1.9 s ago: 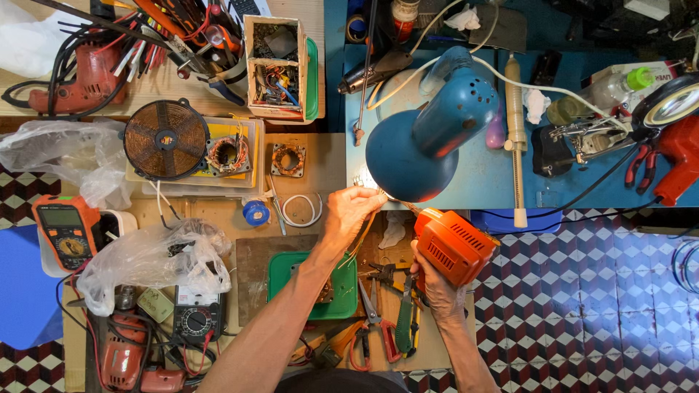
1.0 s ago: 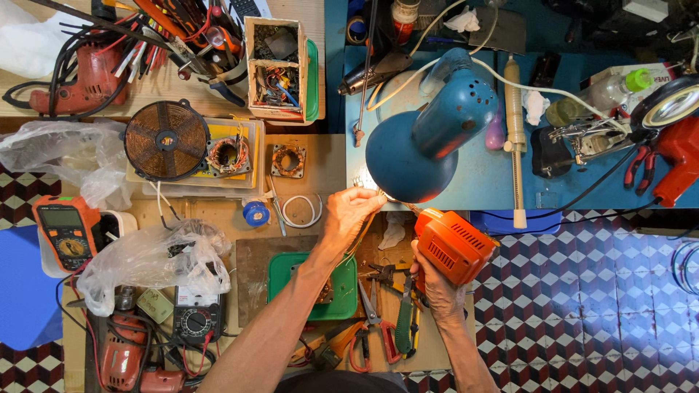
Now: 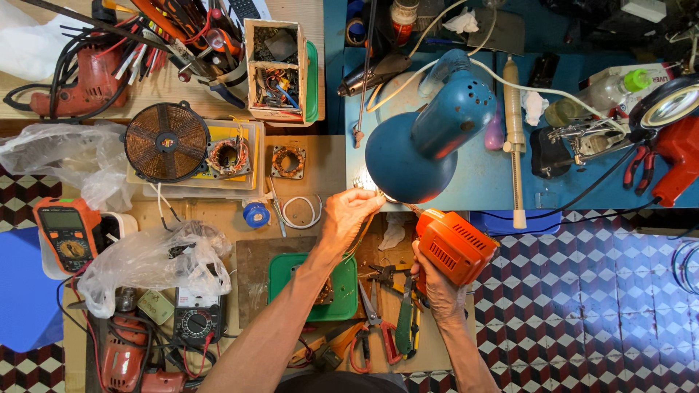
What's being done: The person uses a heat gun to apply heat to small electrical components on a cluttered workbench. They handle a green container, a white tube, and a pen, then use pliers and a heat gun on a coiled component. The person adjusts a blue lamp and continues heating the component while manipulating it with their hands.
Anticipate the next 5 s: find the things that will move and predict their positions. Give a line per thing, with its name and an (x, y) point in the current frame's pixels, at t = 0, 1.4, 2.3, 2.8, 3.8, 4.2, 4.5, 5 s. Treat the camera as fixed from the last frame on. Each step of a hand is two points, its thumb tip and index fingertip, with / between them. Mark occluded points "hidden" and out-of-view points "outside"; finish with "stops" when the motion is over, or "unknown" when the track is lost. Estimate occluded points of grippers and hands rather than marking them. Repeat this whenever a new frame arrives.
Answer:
orange soldering gun: (453, 248) (449, 244) (461, 249) (451, 243) (457, 240) (460, 233) (461, 192) (463, 170)
bunch of thin wires: (360, 236) (363, 227) (364, 209) (363, 208) (363, 206) (344, 224) (335, 245) (336, 282)
left hand: (382, 199)/(380, 198) (367, 204)/(382, 209) (375, 189)/(374, 183) (374, 189)/(375, 182) (373, 188)/(372, 180) (352, 198)/(352, 190) (337, 228)/(335, 215) (331, 267)/(330, 247)
right hand: (416, 250)/(418, 250) (428, 258)/(472, 231) (426, 273)/(418, 253) (417, 264)/(414, 252) (420, 265)/(414, 246) (462, 239)/(481, 217) (489, 201)/(489, 173) (488, 198)/(514, 163)

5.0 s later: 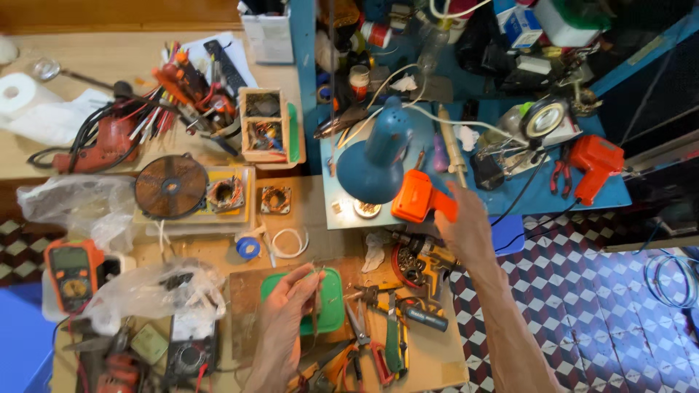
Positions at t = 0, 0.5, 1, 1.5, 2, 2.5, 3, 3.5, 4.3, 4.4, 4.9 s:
bunch of thin wires: (317, 295) (325, 354) (314, 384) (309, 383) (317, 373) (319, 368) (356, 334) (472, 211) (457, 147) (443, 149) (404, 204)
small round flux tin: (367, 206) (367, 206) (367, 206) (367, 206) (367, 206) (367, 206) (367, 206) (367, 206) (365, 210) (359, 204) (319, 184)
left hand: (311, 277)/(311, 266) (317, 327)/(315, 310) (307, 345)/(313, 337) (301, 345)/(310, 342) (291, 358)/(297, 353) outside (253, 319)/(253, 303) (273, 305)/(280, 302) (370, 216)/(369, 196) (371, 207)/(359, 193) (330, 194)/(328, 169)
right hand: (437, 214)/(450, 183) (324, 355)/(321, 344) (311, 377)/(303, 378) (304, 379)/(303, 373) (316, 371)/(307, 367) (318, 363)/(310, 363) (361, 329)/(353, 324) (452, 219)/(448, 218) (439, 141)/(434, 142) (436, 146)/(432, 145) (391, 215)/(391, 213)

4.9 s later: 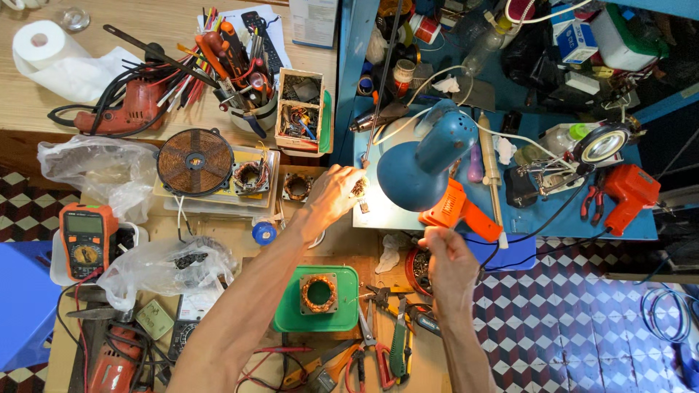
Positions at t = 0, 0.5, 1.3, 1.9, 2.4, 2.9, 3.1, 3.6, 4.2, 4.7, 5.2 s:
bunch of thin wires: (446, 224) (382, 218) (424, 282) (480, 216) hidden hidden hidden hidden hidden (487, 214) (487, 214)
small round flux tin: (356, 188) (331, 214) (383, 217) (383, 217) (383, 217) (383, 217) (383, 217) hidden hidden hidden hidden
small metal-tabbed electronic component: (364, 206) (375, 212) (386, 289) (360, 284) (346, 287) (346, 284) (352, 283) (357, 282) (371, 289) (364, 296) (384, 286)
blue desk lamp: (424, 162) (424, 162) (424, 162) (424, 162) (432, 160) (432, 178) (425, 191) (421, 199) (433, 212) stops
left hand: (362, 199)/(364, 173) (336, 226)/(328, 193) (372, 254)/(375, 243) (353, 294)/(351, 287) (340, 297)/(338, 291) (339, 294)/(342, 281) (342, 293)/(348, 278) (348, 292)/(355, 279) (361, 300)/(367, 289) (360, 309)/(363, 305) (381, 301)/(384, 295)
right hand: (431, 234)/(429, 231) (372, 214)/(383, 211) (398, 290)/(392, 289) (461, 222)/(455, 216) (445, 129)/(438, 128) (430, 136)/(429, 129) (426, 146)/(425, 137) (420, 161)/(422, 147) (474, 195)/(474, 184) (462, 253)/(462, 246) (393, 282)/(386, 281)

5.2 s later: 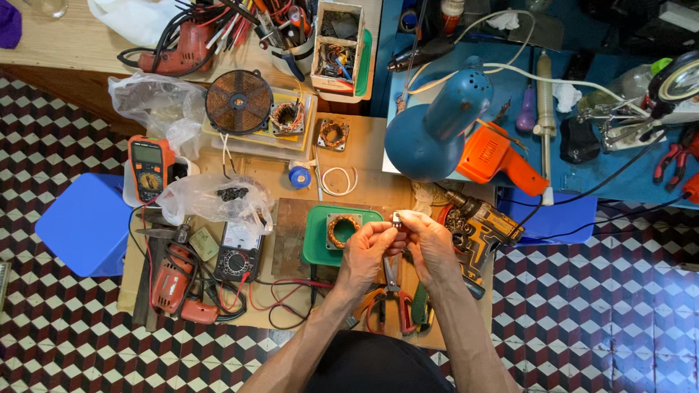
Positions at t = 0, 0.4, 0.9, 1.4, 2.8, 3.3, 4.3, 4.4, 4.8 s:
small metal-tabbed electronic component: (396, 219) (394, 216) (394, 218) (395, 217) (394, 221) (396, 221) (270, 169) (259, 149) hidden
left hand: (390, 232)/(395, 228) (394, 229)/(396, 226) (394, 226)/(401, 226) (397, 233)/(403, 227) (389, 234)/(398, 234) (390, 235)/(399, 232) (267, 172)/(282, 178) (261, 151)/(275, 160) (255, 57)/(258, 57)
right hand: (407, 216)/(399, 215) (406, 211)/(397, 210) (406, 214)/(397, 209) (404, 217)/(398, 217) (409, 225)/(398, 222) (407, 228)/(397, 225) (289, 104)/(293, 98) (287, 79)/(294, 72) (311, 72)/(329, 55)

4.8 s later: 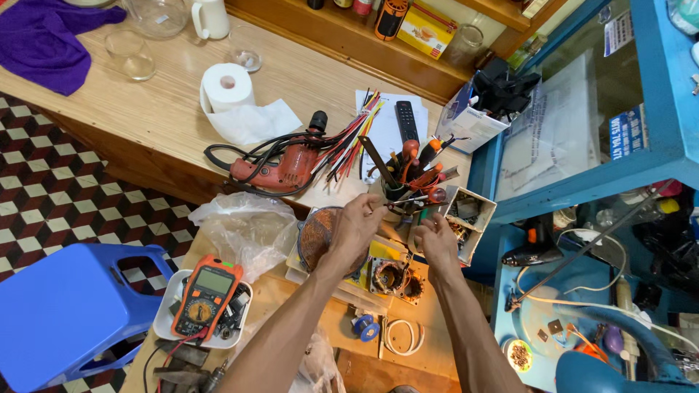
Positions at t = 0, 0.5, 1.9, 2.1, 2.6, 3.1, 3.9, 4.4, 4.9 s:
cup full of hand tools: (405, 199) (411, 204) (367, 173) (365, 177) (386, 190) stops
blue and white pen: hidden hidden hidden hidden hidden hidden (416, 217) outside outside
left hand: (381, 212)/(376, 204) (370, 205)/(361, 191) (342, 189)/(335, 177) (345, 190)/(340, 172) (356, 176)/(355, 162) (355, 251)/(355, 250) (352, 318)/(356, 316) outside/(420, 390) outside
right hand: (418, 230)/(431, 213) (376, 230)/(377, 215) (397, 207)/(397, 197) (395, 198)/(398, 187) (364, 233)/(384, 204) (403, 212)/(403, 197) (427, 225)/(434, 220) outside outside

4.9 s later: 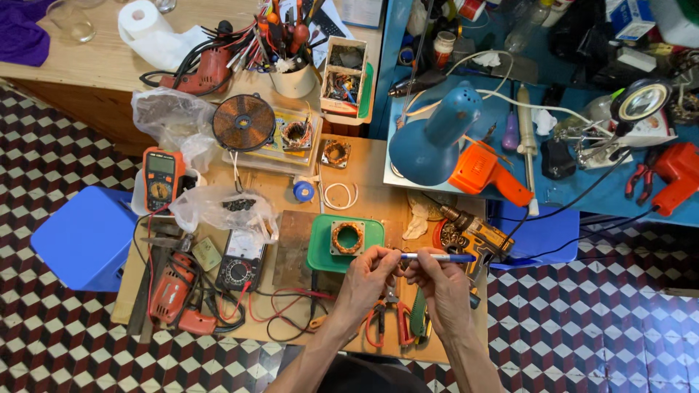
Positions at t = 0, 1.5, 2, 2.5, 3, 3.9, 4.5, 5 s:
small metal-tabbed electronic component: hidden hidden hidden (403, 258) (404, 243) (404, 218) stops
blue and white pen: (435, 258) (433, 246) (431, 242) (500, 247) (503, 282) (474, 241) (443, 229) (438, 236)
left hand: (395, 254)/(400, 259) (403, 248)/(405, 271) (402, 248)/(408, 273) (393, 258)/(397, 278) (432, 185)/(424, 183) (407, 224)/(407, 215) (404, 224)/(412, 226) (401, 229)/(408, 225)
right hand: (427, 255)/(418, 253) (424, 241)/(421, 254) (427, 236)/(423, 253) (501, 235)/(491, 252) (503, 276)/(489, 284) (456, 233)/(459, 235) (423, 221)/(425, 219) (419, 229)/(420, 227)

